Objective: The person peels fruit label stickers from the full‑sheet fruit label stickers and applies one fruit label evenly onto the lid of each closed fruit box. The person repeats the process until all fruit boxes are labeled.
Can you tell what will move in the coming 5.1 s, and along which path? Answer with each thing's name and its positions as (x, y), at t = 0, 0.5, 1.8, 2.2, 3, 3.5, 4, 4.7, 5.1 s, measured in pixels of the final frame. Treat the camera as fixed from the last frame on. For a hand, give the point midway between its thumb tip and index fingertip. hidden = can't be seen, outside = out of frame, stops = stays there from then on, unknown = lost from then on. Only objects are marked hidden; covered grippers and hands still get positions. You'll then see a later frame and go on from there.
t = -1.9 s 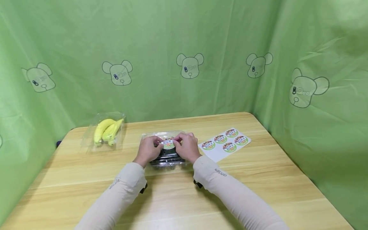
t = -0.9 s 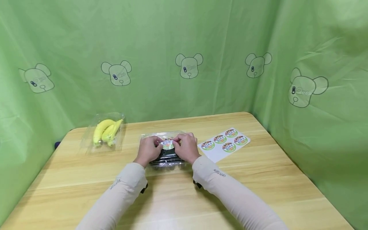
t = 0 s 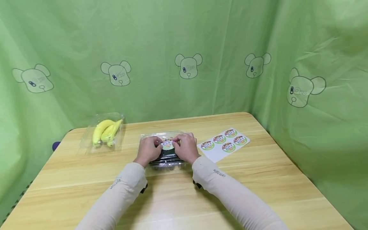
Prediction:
left hand: (172, 143) (172, 143) (173, 143) (173, 140) (140, 137) (141, 145) (146, 147) unknown
right hand: (181, 141) (181, 141) (181, 142) (182, 139) (204, 131) (201, 140) (196, 142) stops

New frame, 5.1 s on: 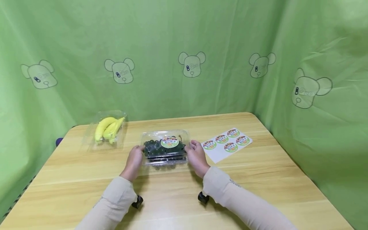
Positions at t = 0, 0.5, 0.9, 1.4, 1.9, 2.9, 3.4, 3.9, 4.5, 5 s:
clear plastic box of dark grapes: (166, 149) (165, 149) (165, 147) (166, 143) (169, 136) (177, 127) (181, 125) (185, 123) (186, 122) (188, 121)
round colorful fruit label sticker: (170, 142) (169, 142) (169, 140) (170, 136) (173, 129) (182, 120) (185, 117) (190, 116) (192, 115) (193, 114)
right hand: (198, 143) (197, 143) (196, 141) (197, 137) (200, 129) (208, 122) (212, 118) (215, 117) (216, 117) (218, 116)

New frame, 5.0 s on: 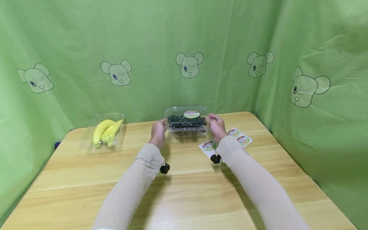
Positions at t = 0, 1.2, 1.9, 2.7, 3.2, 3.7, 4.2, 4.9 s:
right hand: (217, 116) (214, 120) (214, 118) (214, 118) (213, 118) (215, 113) (203, 111) (181, 119)

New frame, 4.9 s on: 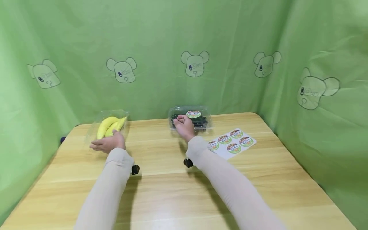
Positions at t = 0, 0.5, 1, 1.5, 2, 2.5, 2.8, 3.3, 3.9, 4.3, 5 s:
clear plastic box of bananas: (109, 129) (110, 129) (109, 129) (108, 129) (110, 130) (124, 133) (129, 137) (132, 138) stops
left hand: (112, 135) (113, 137) (108, 139) (107, 139) (104, 140) (114, 136) (117, 136) (119, 137) stops
right hand: (185, 117) (178, 122) (177, 124) (177, 124) (176, 125) (175, 127) (173, 128) (170, 131) (164, 134) stops

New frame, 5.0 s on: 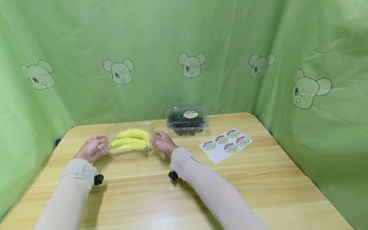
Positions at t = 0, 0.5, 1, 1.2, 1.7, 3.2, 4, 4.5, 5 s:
clear plastic box of bananas: (130, 139) (132, 137) (137, 136) (140, 136) (145, 137) (164, 145) (170, 149) stops
left hand: (118, 136) (119, 136) (122, 135) (125, 136) (129, 137) (148, 143) (153, 146) stops
right hand: (162, 135) (164, 133) (170, 130) (172, 130) (178, 132) (200, 139) (206, 142) stops

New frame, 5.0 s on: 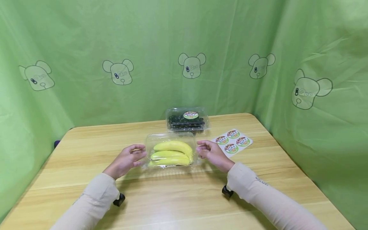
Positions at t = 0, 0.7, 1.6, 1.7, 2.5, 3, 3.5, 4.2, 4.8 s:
left hand: (155, 149) (155, 150) (156, 151) (156, 151) (156, 151) (156, 151) (153, 143) (185, 146) (220, 158)
right hand: (206, 146) (206, 147) (210, 147) (211, 147) (222, 149) (226, 152) (227, 154) (230, 157) (232, 161)

